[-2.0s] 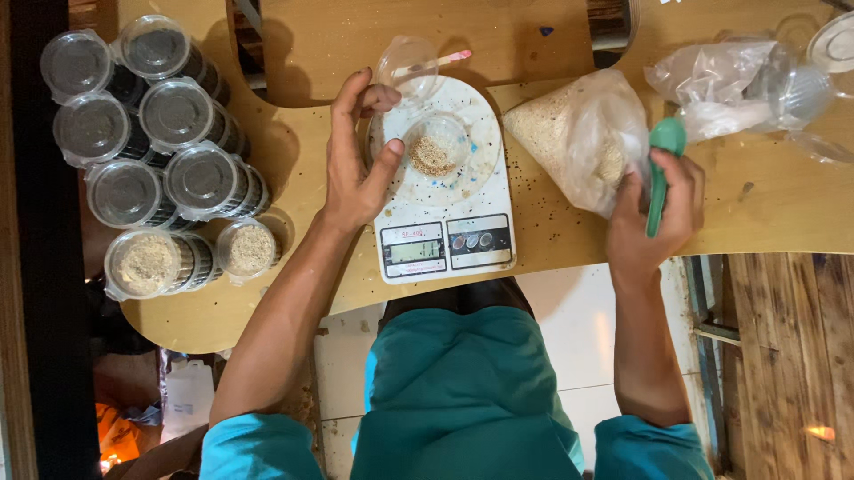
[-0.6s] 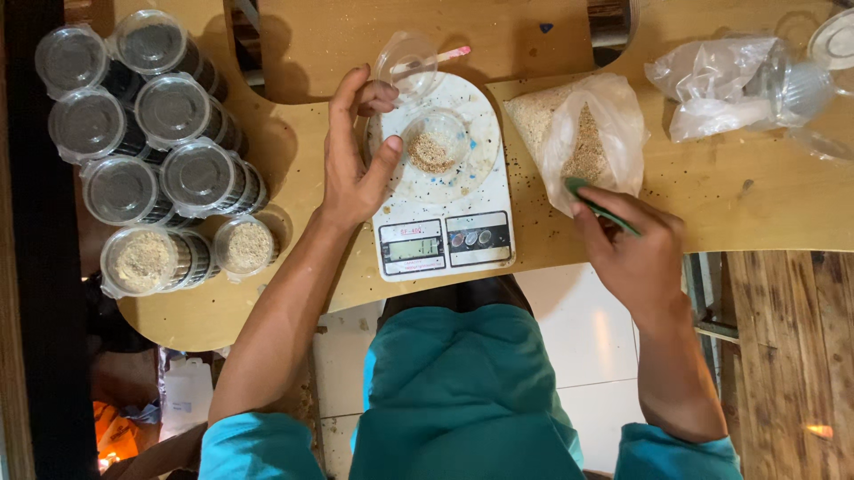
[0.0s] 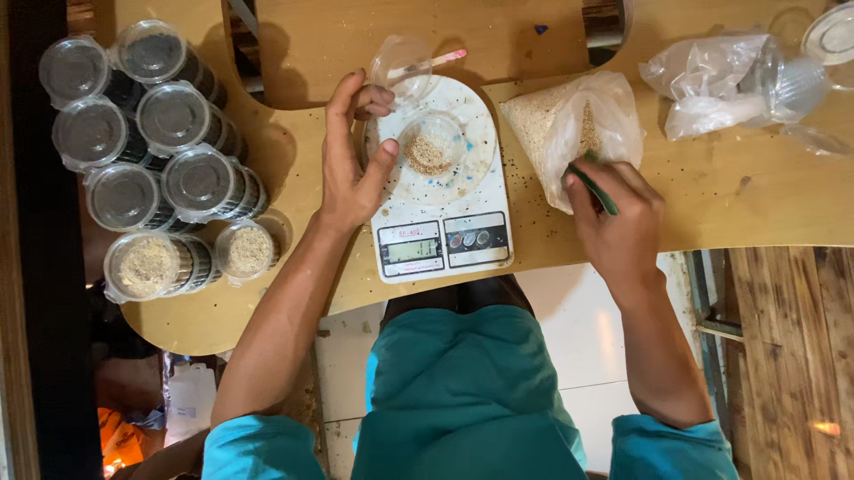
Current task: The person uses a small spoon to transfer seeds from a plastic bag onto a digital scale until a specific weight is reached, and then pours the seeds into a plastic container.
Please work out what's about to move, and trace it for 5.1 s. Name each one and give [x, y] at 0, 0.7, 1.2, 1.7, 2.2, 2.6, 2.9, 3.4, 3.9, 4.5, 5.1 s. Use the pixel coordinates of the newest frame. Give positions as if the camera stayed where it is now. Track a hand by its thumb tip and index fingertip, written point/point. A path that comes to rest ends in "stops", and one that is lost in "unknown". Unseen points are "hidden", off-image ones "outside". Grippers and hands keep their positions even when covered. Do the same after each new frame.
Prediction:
small green plastic spoon: [588, 183] [615, 197] [524, 188] [465, 172] [618, 187] [599, 192] [590, 183] [598, 192] [595, 197] [461, 175] [533, 175]
right hand: [573, 175]/[575, 161] [602, 186]/[602, 172] [505, 180]/[505, 160] [460, 169]/[442, 148] [591, 178]/[592, 163] [585, 188]/[582, 175] [578, 177]/[579, 164] [585, 185]/[585, 171] [577, 185]/[574, 171] [453, 168]/[441, 150] [506, 172]/[505, 151]

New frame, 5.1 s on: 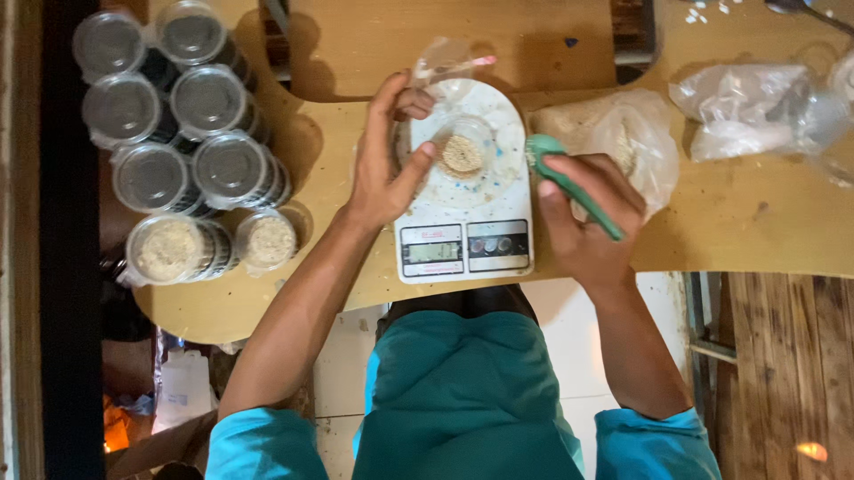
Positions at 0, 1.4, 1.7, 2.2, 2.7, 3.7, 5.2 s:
small green plastic spoon: [571, 185] [631, 206] [651, 216] [561, 201] [482, 185] [621, 200] [546, 199]
right hand: [544, 180]/[545, 160] [618, 198]/[620, 181] [634, 204]/[636, 188] [544, 192]/[545, 170] [487, 178]/[463, 164] [604, 190]/[605, 176] [527, 190]/[526, 174]

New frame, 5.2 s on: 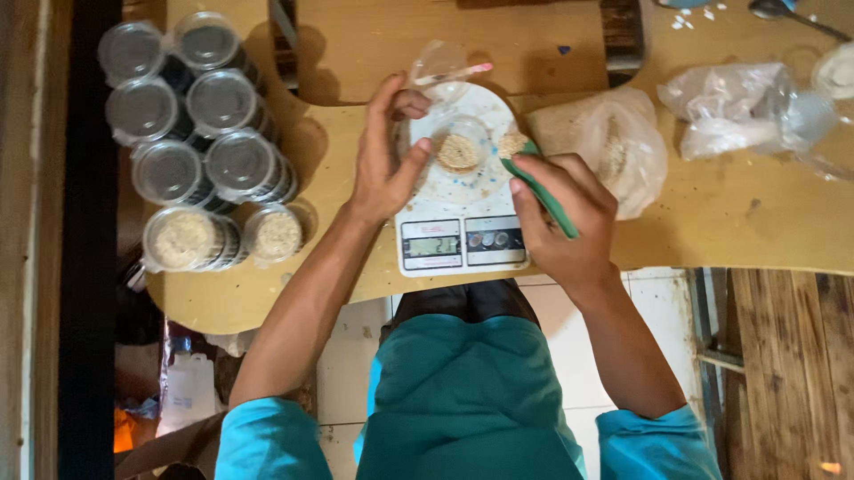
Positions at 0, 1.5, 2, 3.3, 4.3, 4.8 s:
small green plastic spoon: [536, 185] [623, 189] [614, 182] [569, 185] [596, 182] [619, 194]
right hand: [519, 178]/[517, 162] [607, 177]/[607, 170] [602, 171]/[602, 160] [552, 175]/[552, 155] [573, 172]/[574, 155] [601, 181]/[598, 179]

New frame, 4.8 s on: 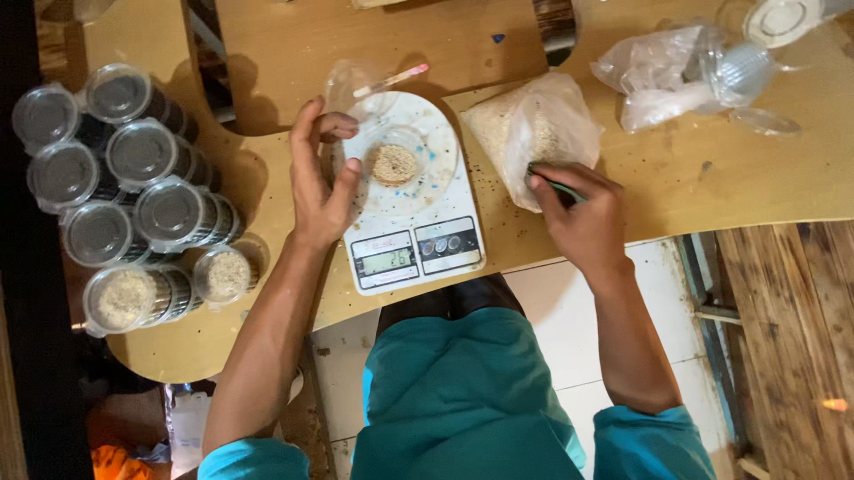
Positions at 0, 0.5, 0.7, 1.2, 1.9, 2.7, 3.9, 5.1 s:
small green plastic spoon: [555, 183] [555, 180] [556, 181] [568, 193] [449, 193] [462, 186] [553, 176] [551, 202]
right hand: [536, 172]/[532, 171] [536, 169]/[531, 160] [541, 175]/[536, 159] [544, 183]/[543, 168] [434, 187]/[426, 168] [444, 183]/[435, 163] [534, 168]/[535, 154] [533, 192]/[529, 177]

